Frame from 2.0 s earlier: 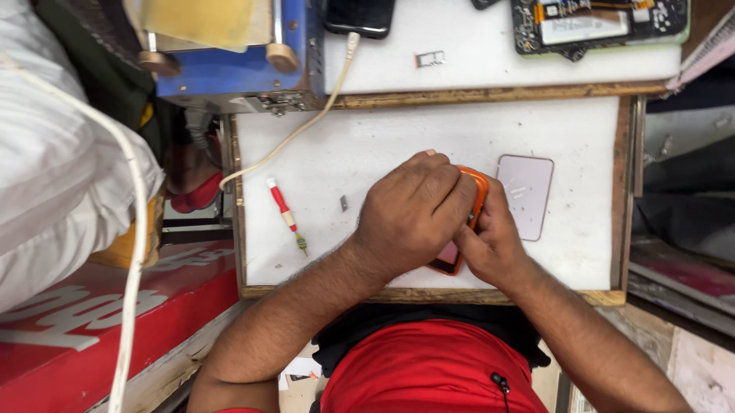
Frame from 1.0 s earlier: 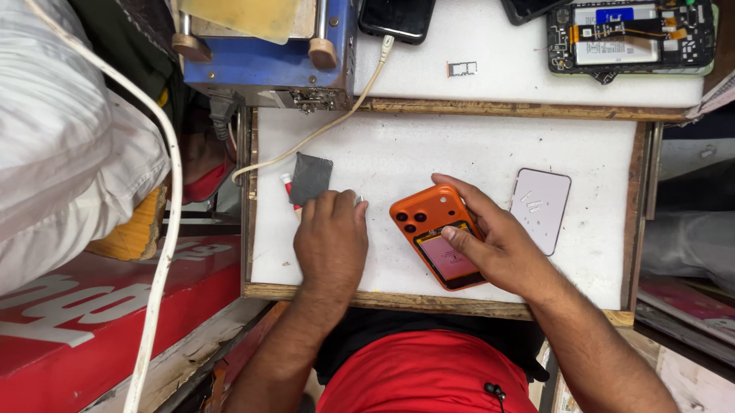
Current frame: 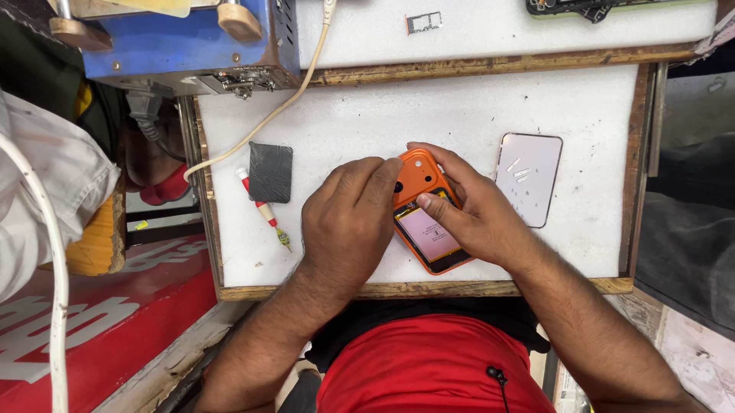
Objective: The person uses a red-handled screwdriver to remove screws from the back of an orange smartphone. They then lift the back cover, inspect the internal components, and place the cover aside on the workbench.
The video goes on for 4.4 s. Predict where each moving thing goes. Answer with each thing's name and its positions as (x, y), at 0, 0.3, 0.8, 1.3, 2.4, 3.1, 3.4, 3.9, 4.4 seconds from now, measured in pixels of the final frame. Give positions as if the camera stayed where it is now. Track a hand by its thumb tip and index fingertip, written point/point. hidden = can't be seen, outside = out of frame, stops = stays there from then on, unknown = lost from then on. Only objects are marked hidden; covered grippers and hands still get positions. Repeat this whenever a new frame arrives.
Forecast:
left hand: (385, 177)/(391, 158) (385, 176)/(391, 157) (385, 174)/(393, 160) (387, 178)/(393, 168) (396, 178)/(404, 159) (407, 171)/(406, 159) (400, 176)/(405, 161) stops

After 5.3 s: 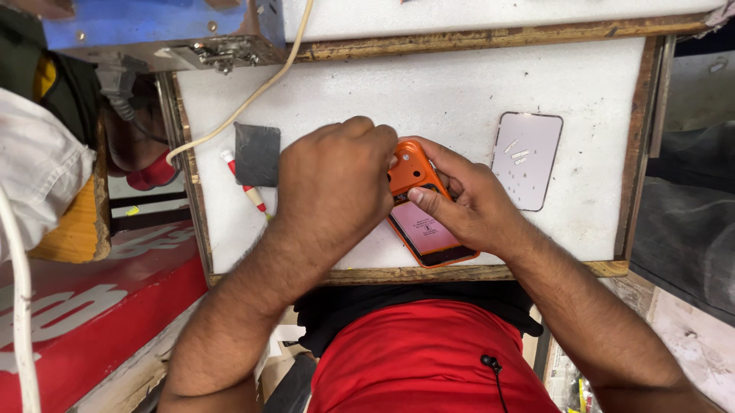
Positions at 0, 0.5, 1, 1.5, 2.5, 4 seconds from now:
orange smartphone: (421, 204) (421, 205) (419, 204) (416, 199) (235, 126) outside
small metal blade piece: hidden hidden (359, 135) (343, 152) (311, 186) (311, 186)
left hand: (383, 163)/(383, 157) (395, 171)/(375, 160) (391, 160)/(377, 151) (327, 161)/(321, 150) (241, 220)/(202, 129) outside
right hand: (416, 195)/(408, 140) (415, 195)/(405, 146) (416, 192)/(407, 143) (426, 186)/(422, 140) (389, 198)/(379, 144) (523, 203)/(568, 151)

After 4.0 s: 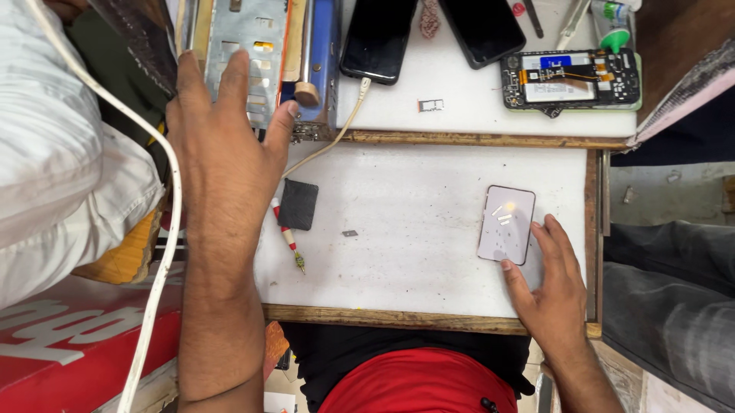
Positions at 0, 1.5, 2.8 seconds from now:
left hand: (293, 108)/(239, 56) (355, 239)/(350, 230) (331, 209)/(336, 195)
right hand: (506, 264)/(537, 225) (521, 265)/(546, 231) (565, 245)/(565, 234)

